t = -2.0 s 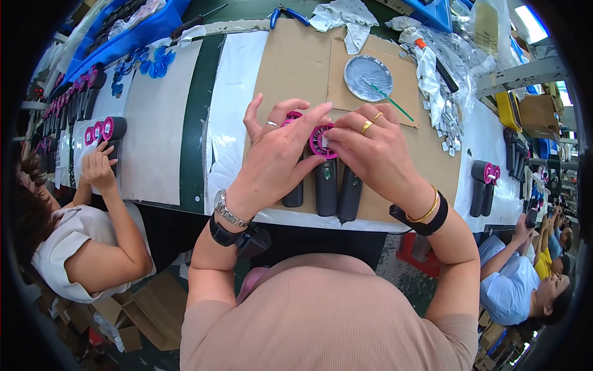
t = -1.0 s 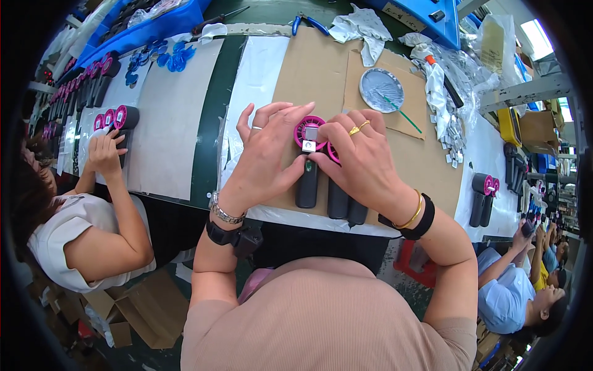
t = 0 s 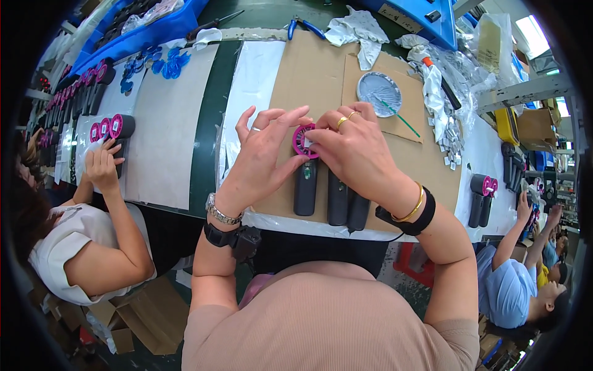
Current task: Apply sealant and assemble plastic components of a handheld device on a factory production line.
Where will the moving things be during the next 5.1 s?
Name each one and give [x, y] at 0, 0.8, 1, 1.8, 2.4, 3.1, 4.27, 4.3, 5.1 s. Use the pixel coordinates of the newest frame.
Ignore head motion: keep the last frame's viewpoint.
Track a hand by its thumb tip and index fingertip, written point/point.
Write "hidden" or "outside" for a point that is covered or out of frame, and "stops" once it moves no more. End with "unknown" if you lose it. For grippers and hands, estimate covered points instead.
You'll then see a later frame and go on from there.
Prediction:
black handheld fan with pink grille: [306, 169] [379, 233] [401, 242] [417, 232] [410, 223] [413, 225] [420, 264] [418, 265] [415, 202]
left hand: [305, 161]/[309, 108] [374, 241]/[419, 206] [394, 248]/[441, 222] [424, 248]/[434, 200] [417, 225]/[419, 185] [413, 235]/[425, 194] [415, 285]/[435, 231] [416, 285]/[436, 232] [363, 178]/[386, 127]
right hand: [316, 146]/[311, 136] [377, 236]/[387, 174] [401, 243]/[412, 192] [420, 237]/[433, 200] [413, 222]/[414, 190] [411, 227]/[422, 197] [412, 272]/[429, 238] [412, 271]/[431, 238] [420, 185]/[420, 169]

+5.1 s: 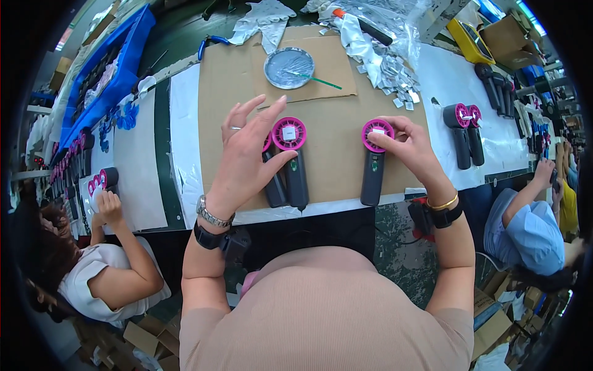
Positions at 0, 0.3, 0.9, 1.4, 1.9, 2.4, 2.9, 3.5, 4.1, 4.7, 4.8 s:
black handheld fan with pink grille: [271, 172] [271, 172] [271, 172] [271, 172] [271, 172] [271, 172] [257, 172] [280, 210] [294, 212] [267, 186] [252, 178]
black handheld fan with pink grille: [294, 161] [297, 168] [318, 190] [333, 201] [288, 169] [298, 160] stops
left hand: [292, 154]/[283, 97] [297, 163]/[294, 103] [308, 197]/[314, 153] [335, 200]/[342, 159] [289, 167]/[289, 115] [247, 158]/[221, 115] [263, 171]/[243, 115] [282, 219]/[274, 167] [296, 230]/[290, 166] [274, 186]/[259, 136] [256, 173]/[242, 132]
right hand: [369, 140]/[371, 124] [339, 171]/[353, 122] [299, 195]/[303, 170] [317, 183]/[328, 171] [271, 153]/[281, 133] [282, 140]/[295, 123] [269, 167]/[273, 125] [278, 206]/[276, 158] [295, 222]/[294, 172] [291, 176]/[290, 141] [328, 155]/[325, 129]

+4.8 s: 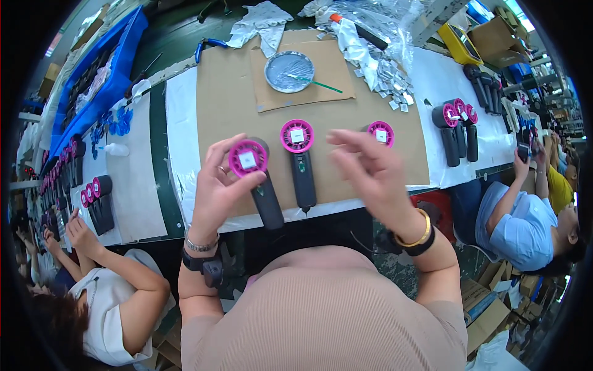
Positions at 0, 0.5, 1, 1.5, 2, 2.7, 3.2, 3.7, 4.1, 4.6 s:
black handheld fan with pink grille: [376, 152] [376, 152] [376, 160] [377, 176] [384, 170] [386, 173] [348, 167] [348, 162] stops
black handheld fan with pink grille: [258, 181] [245, 165] stops
cloth-wrapped hammer with black and orange handle: [348, 24] [348, 24] [348, 24] [348, 24] [348, 24] [348, 24] [348, 24] [353, 29] [340, 23] [417, 32]
left hand: [262, 175]/[246, 134] [249, 155]/[230, 120] [353, 165]/[366, 118] [380, 161]/[388, 118] [422, 158]/[398, 119] [414, 143]/[390, 146] [326, 143]/[319, 122] [305, 146]/[302, 126] [309, 147]/[309, 131] [327, 153]/[325, 124]
right hand: [336, 156]/[332, 131] [395, 134]/[393, 121] [386, 133]/[383, 125] [381, 148]/[375, 134] [378, 158]/[376, 137] [380, 160]/[382, 141] [343, 134]/[343, 124] [374, 49]/[382, 40] [348, 21]/[348, 33] [421, 52]/[405, 48]

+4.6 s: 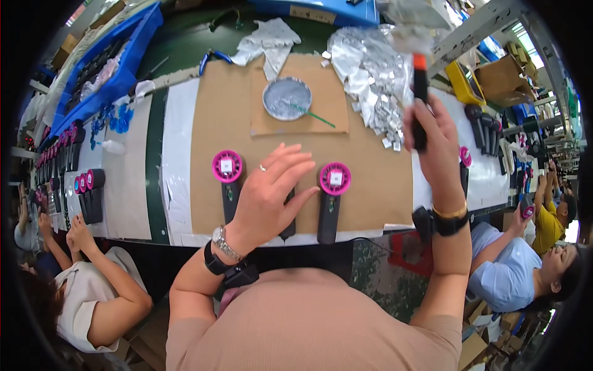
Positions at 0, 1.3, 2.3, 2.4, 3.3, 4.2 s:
cloth-wrapped hammer with black and orange handle: [420, 74] [395, 214] [384, 210] [389, 211] [363, 208] [362, 187]
left hand: [311, 189]/[313, 162] [334, 192]/[334, 133] unknown
right hand: [421, 96]/[405, 90] [404, 233]/[402, 210] [401, 234]/[397, 211] [405, 233]/[404, 211] [381, 229]/[379, 206] [379, 212]/[378, 184]

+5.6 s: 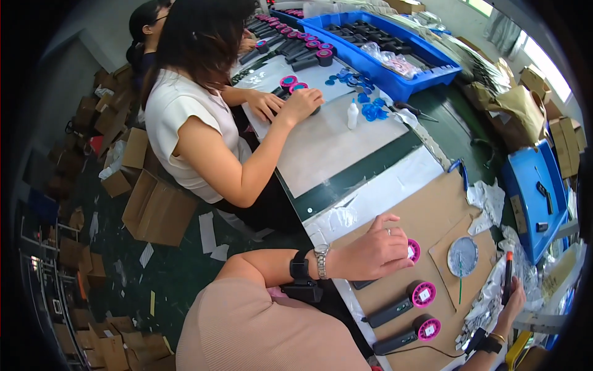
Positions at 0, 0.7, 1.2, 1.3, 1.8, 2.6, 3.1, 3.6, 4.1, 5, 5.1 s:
black handheld fan with pink grille: [410, 335] [409, 325] [402, 292] stops
black handheld fan with pink grille: [389, 265] [404, 257] stops
black handheld fan with pink grille: [403, 304] [401, 296] [392, 268] stops
thin green brush: [461, 283] [461, 283] [461, 283] [461, 283] [473, 269] [469, 265] [476, 273] [466, 295] [427, 307] [419, 306] [419, 306]
left hand: [405, 262]/[399, 257] [364, 320]/[387, 313] [364, 296]/[388, 285] [378, 297]/[402, 287] [396, 287]/[424, 276] [399, 288]/[427, 274] [403, 289]/[432, 272] [402, 288]/[435, 265] [402, 287]/[434, 268] unknown
right hand: [520, 279]/[514, 277] [394, 332]/[414, 327] [442, 299]/[453, 296] [459, 290]/[471, 287] [469, 280]/[470, 282] [468, 277]/[465, 277] [476, 286]/[473, 283] [461, 317]/[459, 311] [418, 328]/[425, 325] [405, 336]/[411, 324] [405, 335]/[411, 324]

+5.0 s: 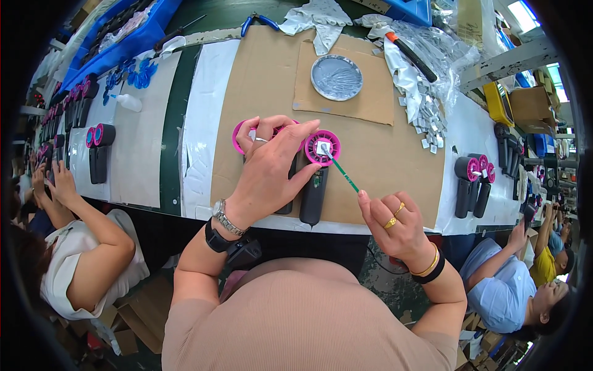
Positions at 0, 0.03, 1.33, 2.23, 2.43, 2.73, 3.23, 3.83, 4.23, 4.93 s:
thin green brush: [343, 173] [343, 173] [372, 95] [356, 98] [354, 96] [358, 88] [377, 82] [349, 122] [322, 146] [312, 155]
right hand: [371, 204]/[361, 192] [370, 203]/[361, 191] [386, 110]/[386, 97] [369, 103]/[369, 106] [368, 102]/[365, 105] [379, 97]/[374, 100] [398, 95]/[392, 94] [385, 137]/[376, 137] [349, 161]/[348, 155] [346, 190]/[331, 173]

